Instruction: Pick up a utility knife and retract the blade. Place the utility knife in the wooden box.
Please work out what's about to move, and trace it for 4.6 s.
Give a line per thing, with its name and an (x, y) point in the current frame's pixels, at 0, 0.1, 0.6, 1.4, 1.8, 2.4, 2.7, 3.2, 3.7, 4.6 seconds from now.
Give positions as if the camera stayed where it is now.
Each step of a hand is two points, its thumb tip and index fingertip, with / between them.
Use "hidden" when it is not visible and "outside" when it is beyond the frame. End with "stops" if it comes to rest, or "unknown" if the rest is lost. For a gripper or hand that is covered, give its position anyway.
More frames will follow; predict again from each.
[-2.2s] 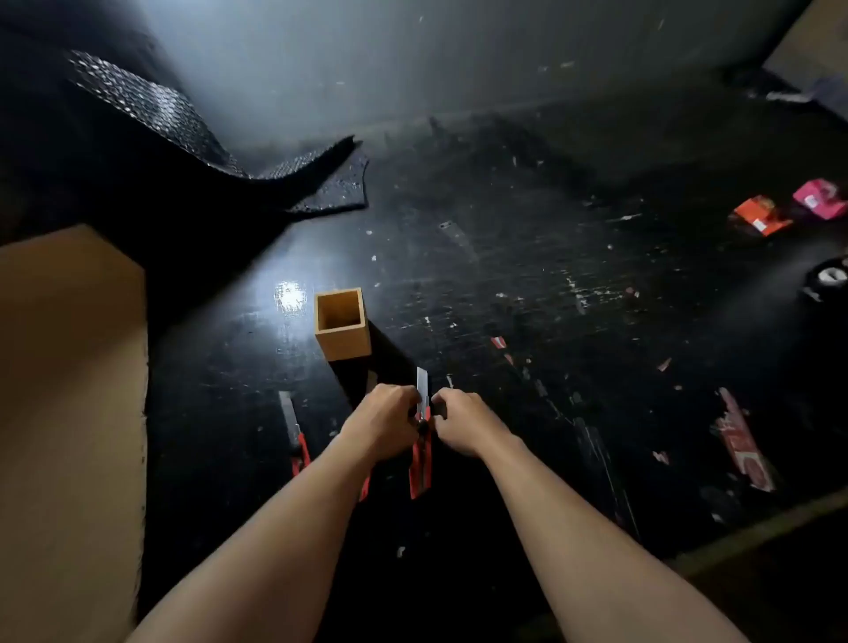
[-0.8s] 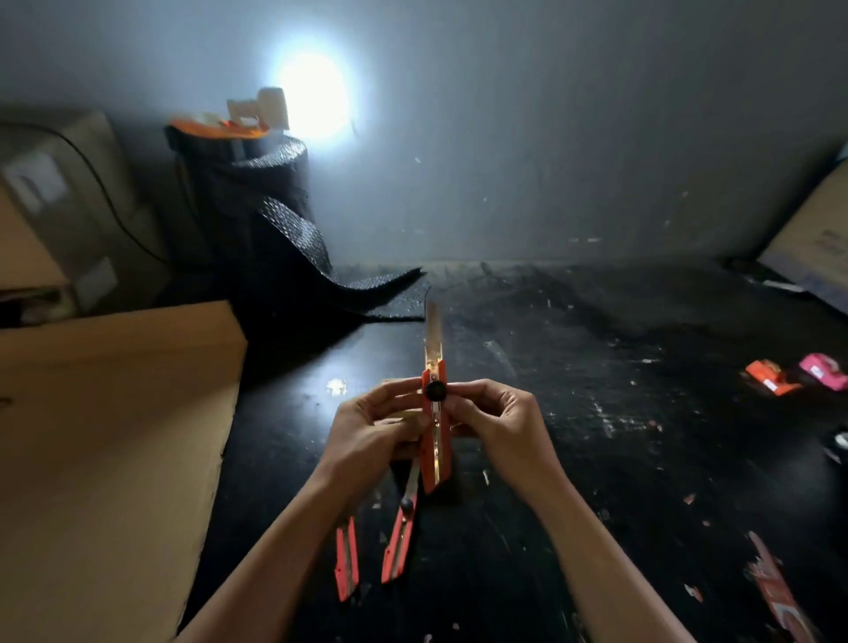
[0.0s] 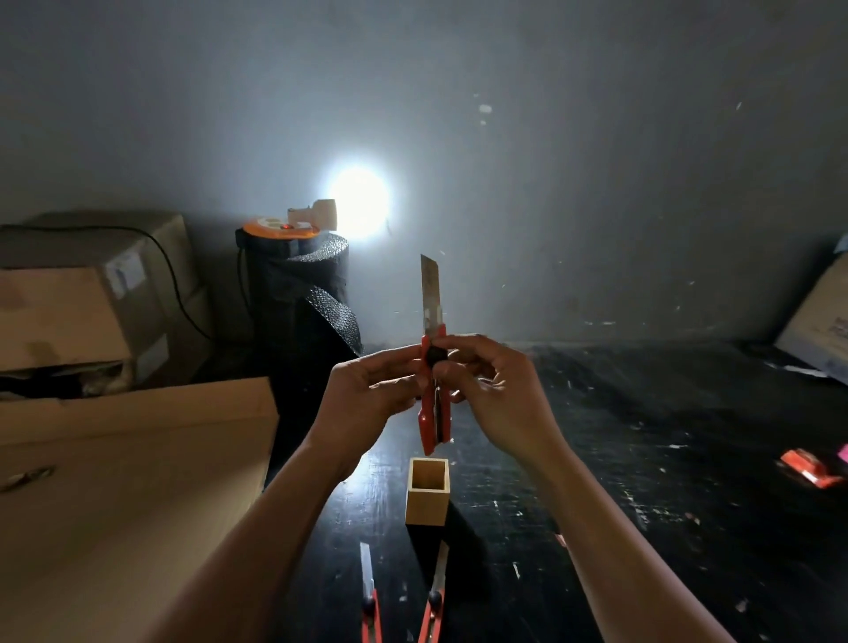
red utility knife: (435, 375) (432, 375) (433, 360) (441, 323) (440, 323) (447, 362) (444, 382) (435, 425) (424, 463) (443, 469)
left hand: (421, 381)/(431, 353) (417, 380)/(428, 349) (417, 358)/(423, 334) (424, 321)/(426, 291) (424, 321)/(426, 292) (430, 360)/(432, 332) (418, 387)/(423, 370) (432, 486)/(395, 448) (431, 492)/(421, 463) (415, 574)/(418, 555)
right hand: (442, 360)/(435, 343) (441, 355)/(434, 337) (441, 386)/(429, 367) (441, 359)/(443, 338) (448, 356)/(435, 337) (451, 339)/(457, 314) (448, 366)/(448, 359) (437, 420)/(440, 416) (431, 462)/(428, 460) (440, 575)/(443, 561)

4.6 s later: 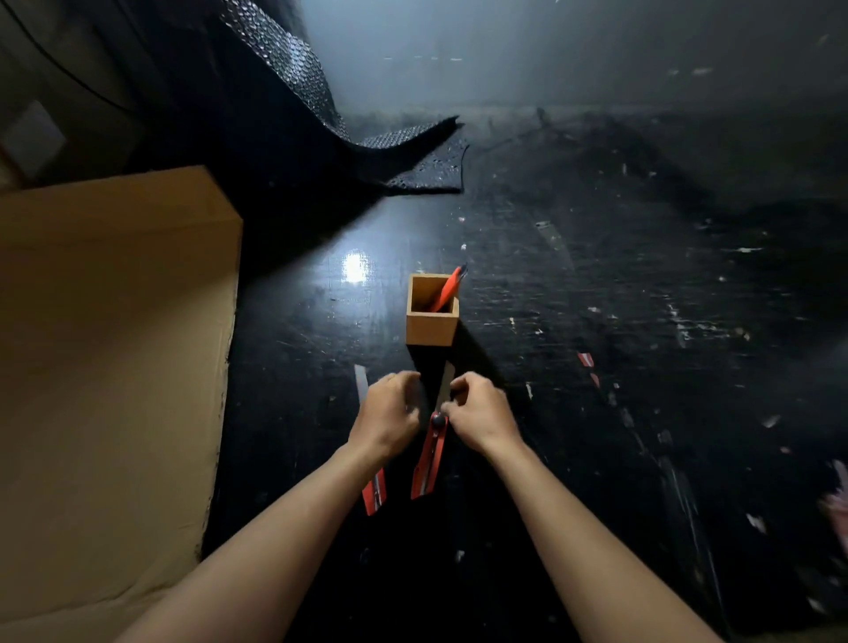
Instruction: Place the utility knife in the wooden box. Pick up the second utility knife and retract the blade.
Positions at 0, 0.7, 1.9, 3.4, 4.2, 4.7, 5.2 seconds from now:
red utility knife: (433, 444) (452, 450) (422, 210) outside (444, 25) (452, 196) (441, 249)
left hand: (415, 407)/(418, 385) (440, 452)/(447, 418) (391, 209)/(412, 124) (413, 24)/outside (409, 63)/outside (425, 212)/(437, 143) (418, 302)/(400, 268)
right hand: (444, 407)/(447, 393) (454, 445)/(454, 421) (442, 108)/(428, 72) (456, 98)/(441, 25) (460, 141)/(411, 95) (465, 132)/(466, 107) (446, 227)/(449, 219)

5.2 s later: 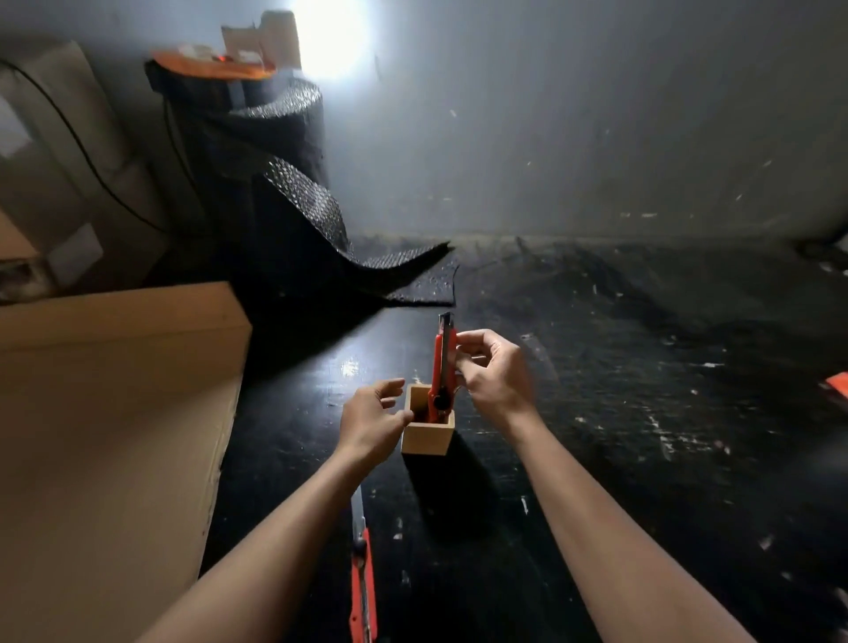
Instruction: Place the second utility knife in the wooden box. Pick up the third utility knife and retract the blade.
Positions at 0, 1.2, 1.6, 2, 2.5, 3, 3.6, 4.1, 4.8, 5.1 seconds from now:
red utility knife: (443, 370) (421, 395) stops
red utility knife: (362, 577) (362, 577) (351, 599) (363, 618) (449, 553) (713, 289) (839, 127) (802, 52) hidden outside
left hand: (418, 415)/(402, 381) (388, 467)/(381, 444) (345, 601)/(349, 569) (365, 621)/(375, 580) (407, 496)/(408, 454) (475, 285)/(484, 235) (501, 215)/(505, 154) (488, 197)/(494, 128) (491, 191)/(501, 123) (491, 191)/(497, 127)
right hand: (446, 350)/(449, 344) (418, 426)/(416, 418) (376, 580)/(370, 563) (384, 607)/(376, 590) (422, 487)/(426, 458) (494, 266)/(497, 226) (537, 144)/(523, 117) (507, 222)/(495, 215) (514, 233)/(515, 219) (512, 239)/(499, 221)

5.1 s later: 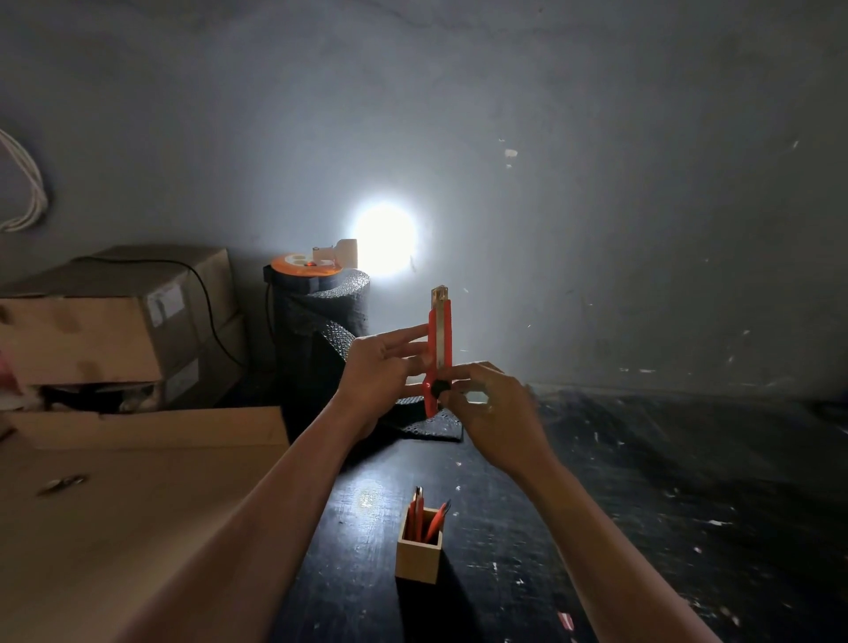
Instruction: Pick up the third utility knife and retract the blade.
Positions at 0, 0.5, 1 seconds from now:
red utility knife: (439, 351) (430, 364) (430, 421)
left hand: (431, 361)/(437, 329) (420, 381)/(427, 347) (404, 446)/(409, 427)
right hand: (441, 387)/(434, 377) (445, 374)/(445, 358) (436, 408)/(437, 405)

